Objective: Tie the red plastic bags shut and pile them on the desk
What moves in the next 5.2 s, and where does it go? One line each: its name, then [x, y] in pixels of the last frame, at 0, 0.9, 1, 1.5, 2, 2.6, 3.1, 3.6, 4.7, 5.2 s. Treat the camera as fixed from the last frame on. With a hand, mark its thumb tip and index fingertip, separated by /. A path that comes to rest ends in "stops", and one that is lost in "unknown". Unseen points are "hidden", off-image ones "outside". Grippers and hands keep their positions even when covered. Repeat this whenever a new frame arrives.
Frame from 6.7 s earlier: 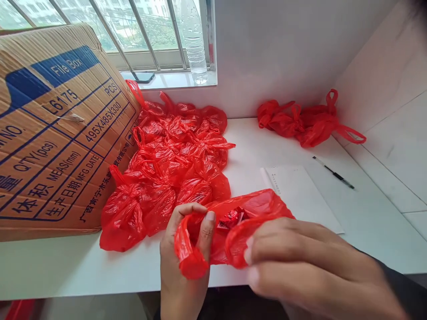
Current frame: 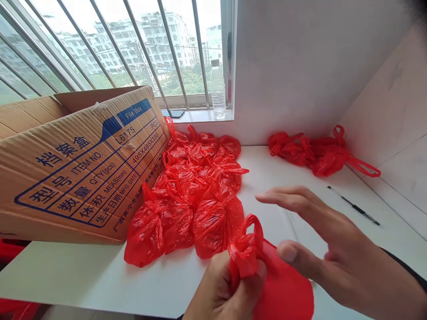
red plastic bag: [277, 280] [250, 270] [252, 272] [254, 276] [253, 276] [258, 271] [264, 263] [232, 138] [225, 144] [225, 144]
red plastic bag: [279, 144] [279, 144] [279, 144] [279, 144] [279, 144] [279, 144] [279, 144] [279, 144] [280, 135] [265, 191]
left hand: [266, 257]/[258, 284] [251, 244]/[245, 246] [252, 248]/[246, 239] [249, 245]/[247, 239] [238, 244]/[243, 231] [230, 250]/[233, 221] [244, 266]/[247, 248] [219, 133]/[217, 132] [280, 146]/[278, 146] [262, 207]/[267, 200]
right hand: [273, 254]/[260, 217] [259, 272]/[245, 223] [256, 272]/[240, 211] [245, 255]/[242, 239] [246, 249]/[253, 242] [253, 225]/[257, 235] [290, 213]/[287, 220] [310, 201]/[304, 199] [298, 191]/[290, 195] [290, 206]/[287, 200]

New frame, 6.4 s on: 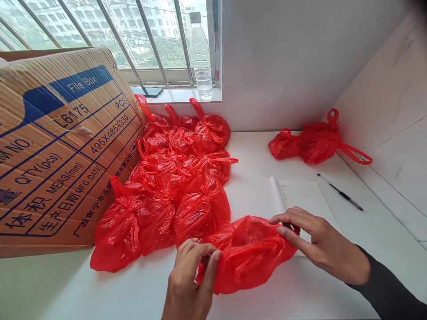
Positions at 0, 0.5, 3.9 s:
right hand: [280, 230]/[270, 228] [283, 264]/[287, 262] unknown

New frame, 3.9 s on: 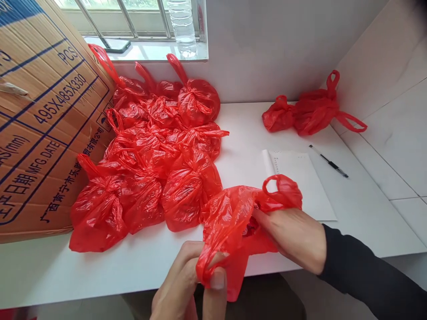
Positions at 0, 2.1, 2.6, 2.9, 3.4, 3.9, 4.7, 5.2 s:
red plastic bag: hidden [258, 247] [240, 261] [252, 245] [246, 246] [251, 244] [248, 226] [93, 134]

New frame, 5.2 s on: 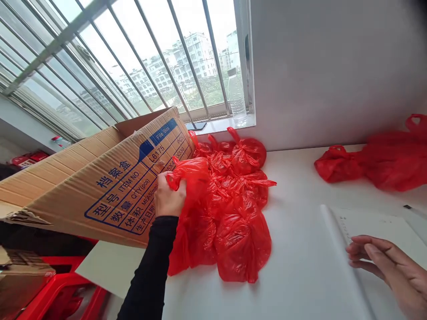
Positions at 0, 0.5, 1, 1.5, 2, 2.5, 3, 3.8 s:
red plastic bag: [191, 182] [192, 182] [198, 174] [192, 191] stops
red plastic bag: [337, 165] [337, 165] [338, 154] [302, 189] [293, 269] [296, 266] [299, 265] [305, 285]
left hand: [185, 182]/[173, 175] [208, 178]/[204, 173] [206, 174]/[202, 169] [266, 213]/[271, 212] [282, 273]/[272, 248] [295, 285]/[304, 273] [296, 280]/[307, 278] [290, 285]/[299, 288]

